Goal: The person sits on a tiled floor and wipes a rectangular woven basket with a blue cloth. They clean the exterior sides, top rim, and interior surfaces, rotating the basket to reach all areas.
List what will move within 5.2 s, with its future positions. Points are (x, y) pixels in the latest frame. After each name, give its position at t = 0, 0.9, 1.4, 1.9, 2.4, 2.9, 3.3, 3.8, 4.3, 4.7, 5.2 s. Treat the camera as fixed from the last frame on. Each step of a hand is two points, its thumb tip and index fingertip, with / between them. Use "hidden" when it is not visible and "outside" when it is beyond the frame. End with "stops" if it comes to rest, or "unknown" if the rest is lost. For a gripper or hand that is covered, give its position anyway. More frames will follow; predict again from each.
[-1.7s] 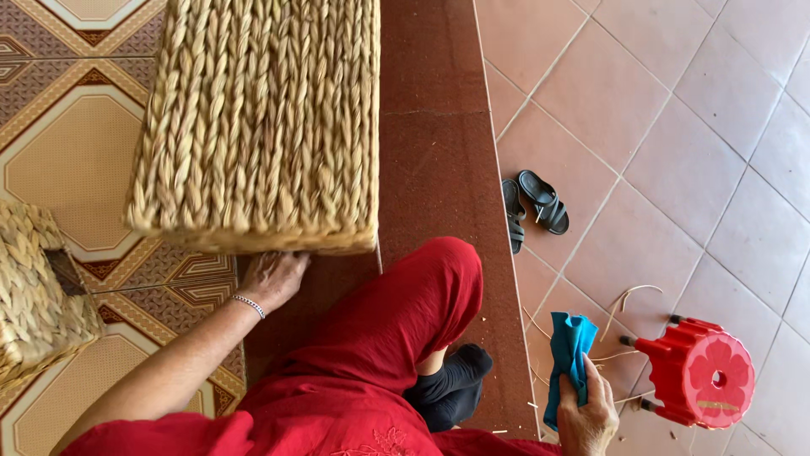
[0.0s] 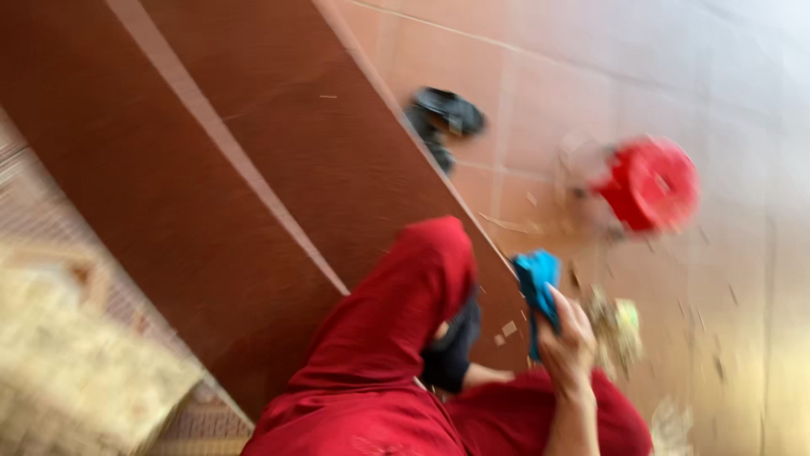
rectangular woven basket with handle slots: hidden outside outside outside outside outside outside (558, 242) (498, 268) (513, 290) (512, 293)
blue cloth: (538, 289) outside outside outside outside outside outside (603, 345) (574, 317) (473, 265) (491, 265)
left hand: (94, 252)/(68, 237) (412, 241)/(425, 230) (485, 246)/(498, 236) outside outside outside (679, 443)/(794, 415) (494, 285)/(552, 198) (427, 267)/(426, 224) (441, 286)/(433, 241) (437, 294)/(427, 247)
right hand: (540, 312)/(552, 288) outside outside outside outside outside outside (599, 358)/(602, 343) (565, 326)/(584, 321) (489, 309)/(487, 280) (491, 301)/(496, 280)

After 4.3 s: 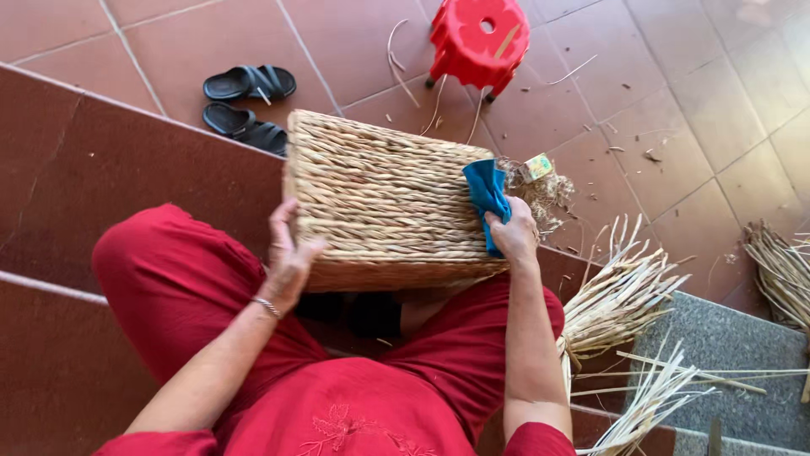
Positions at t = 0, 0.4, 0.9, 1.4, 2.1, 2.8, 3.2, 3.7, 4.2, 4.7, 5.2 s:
rectangular woven basket with handle slots: (390, 200) (420, 209) (423, 212) (417, 215) (414, 218) (406, 210) (410, 205) (422, 208) (421, 207) (423, 198) (401, 134)
blue cloth: (487, 196) (356, 214) (374, 203) (526, 175) (535, 174) (535, 216) (390, 233) (364, 235) (529, 216) (419, 197) (488, 193)
left hand: (320, 244)/(296, 206) (350, 251)/(319, 216) (352, 260)/(322, 224) (355, 275)/(321, 231) (354, 270)/(323, 228) (340, 262)/(313, 224) (325, 245)/(312, 219) (321, 230)/(320, 223) (321, 207)/(338, 225) (328, 194)/(353, 196) (328, 137)/(341, 144)
right hand: (483, 210)/(499, 194) (399, 242)/(376, 219) (396, 234)/(386, 213) (514, 200)/(534, 186) (525, 196)/(539, 183) (527, 242)/(542, 233) (424, 271)/(416, 246) (401, 273)/(392, 245) (530, 240)/(548, 223) (429, 227)/(433, 197) (483, 219)/(490, 199)

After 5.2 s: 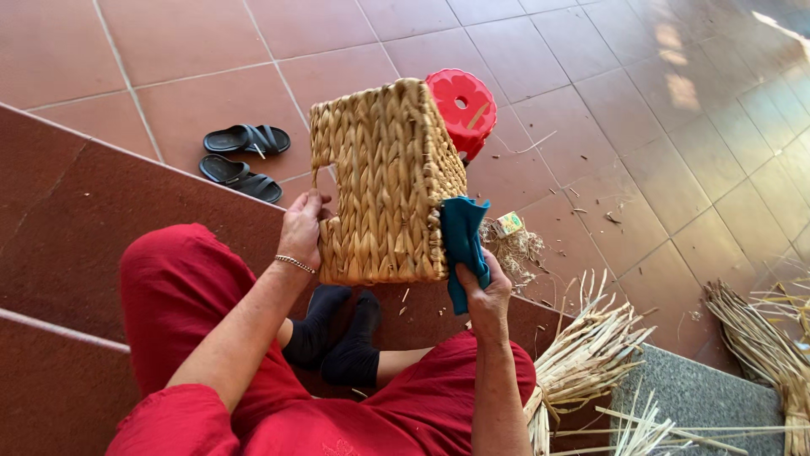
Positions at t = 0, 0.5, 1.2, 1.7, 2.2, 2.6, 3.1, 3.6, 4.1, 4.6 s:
rectangular woven basket with handle slots: (383, 187) (352, 174) (377, 174) (386, 183) (385, 194) (387, 179) (382, 190) (382, 191) (392, 176) (380, 192)
blue cloth: (463, 243) (443, 242) (462, 213) (421, 82) (377, 135) (342, 189) (423, 92) (415, 120) (327, 235) (372, 125)
left hand: (316, 188)/(328, 194) (286, 160)/(297, 169) (303, 190)/(318, 212) (313, 207)/(335, 215) (316, 211)/(336, 224) (309, 207)/(332, 221) (308, 202)/(333, 218) (310, 211)/(334, 221) (313, 217)/(337, 212) (313, 203)/(337, 212)
right hand: (459, 267)/(465, 249) (430, 266)/(433, 251) (453, 252)/(473, 221) (444, 120)/(442, 81) (421, 166)/(404, 134) (395, 223)/(377, 191) (451, 127)/(451, 93) (445, 155)/(442, 125) (389, 263)/(369, 234) (409, 167)/(403, 128)

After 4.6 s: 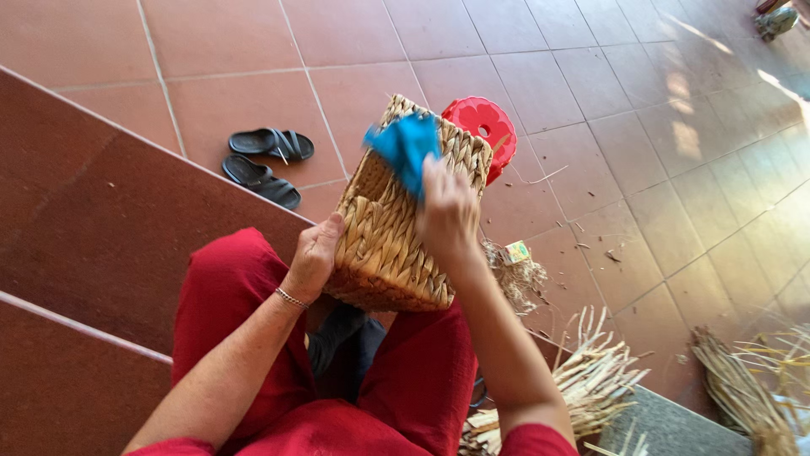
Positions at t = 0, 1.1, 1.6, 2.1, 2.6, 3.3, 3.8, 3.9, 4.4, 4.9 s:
rectangular woven basket with handle slots: (402, 213) (409, 211) (409, 201) (405, 206) (403, 209) (411, 203) (414, 206) (409, 199) (406, 197) (404, 194)
blue cloth: (405, 149) (451, 150) (360, 253) (379, 182) (449, 93) (468, 117) (427, 160) (469, 117) (368, 210) (313, 236)
left hand: (337, 217)/(358, 228) (345, 220)/(354, 226) (339, 222)/(359, 227) (331, 212)/(351, 228) (337, 217)/(350, 236) (356, 214)/(365, 231) (361, 211)/(376, 219) (367, 199)/(376, 216) (326, 195)/(341, 205) (292, 218)/(311, 213)
right hand: (436, 193)/(435, 156) (462, 184)/(474, 157) (408, 284)/(398, 255) (416, 225)/(411, 192) (460, 129)/(465, 110) (482, 156)/(490, 130) (463, 201)/(459, 172) (479, 153)/(485, 134) (421, 244)/(409, 217) (368, 278)/(360, 243)

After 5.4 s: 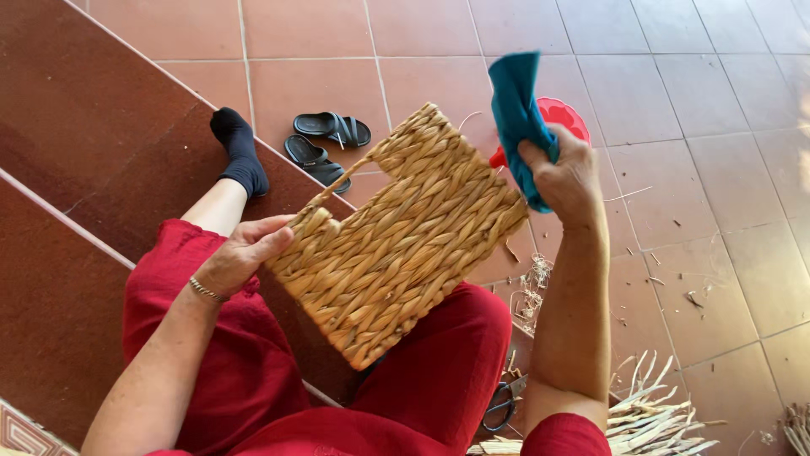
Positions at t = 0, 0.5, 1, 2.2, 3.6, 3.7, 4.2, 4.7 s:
rectangular woven basket with handle slots: (395, 238) (294, 274) (310, 276) (160, 240) (195, 195) (188, 196) (165, 213) (168, 220)
blue cloth: (520, 117) (391, 194) (425, 198) (31, 387) (224, 61) (177, 172) (226, 30) (127, 196)
left hand: (288, 235)/(308, 223) (172, 236)/(204, 229) (300, 166)/(302, 191) outside (54, 247)/(100, 276) (49, 242)/(93, 269) (9, 283)/(38, 329) outside/(27, 363)
right hand: (516, 151)/(514, 141) (405, 223)/(416, 208) (426, 221)/(436, 206) (136, 351)/(63, 345) (253, 100)/(242, 68) (251, 201)/(206, 179) (253, 71)/(243, 30) (219, 187)/(162, 165)

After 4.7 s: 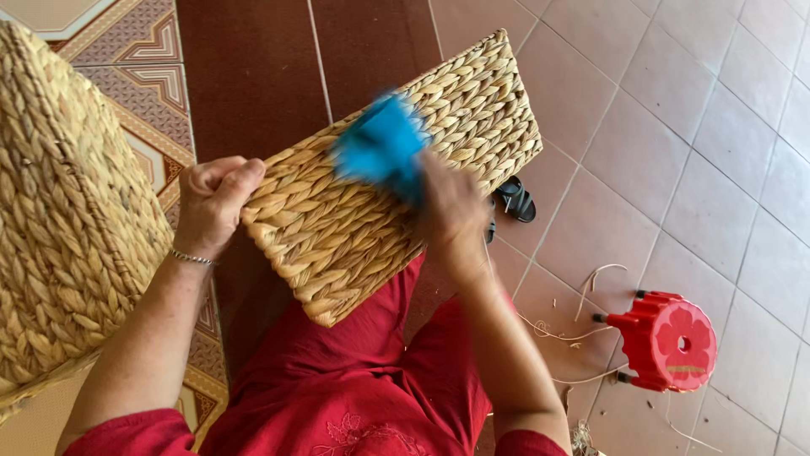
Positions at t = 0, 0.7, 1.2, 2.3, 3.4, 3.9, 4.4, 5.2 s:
rectangular woven basket with handle slots: (390, 184) (394, 208) (358, 202) (337, 199) (364, 200) (351, 214) (343, 207) (339, 204)
blue cloth: (382, 147) (382, 187) (408, 190) (455, 152) (363, 239) (564, 198) (544, 205) (543, 206)
left hand: (251, 162)/(232, 203) (274, 198)/(267, 222) (283, 161)/(285, 179) (231, 173)/(223, 197) (317, 315)/(308, 294) (269, 295)/(249, 285) (402, 262)/(413, 243) (400, 258)/(404, 250)
right hand: (438, 188)/(426, 149) (422, 220)/(422, 195) (417, 233)/(426, 211) (458, 187)/(476, 167) (415, 290)/(400, 254) (563, 217)/(564, 200) (548, 228)/(542, 212) (543, 230)/(537, 214)

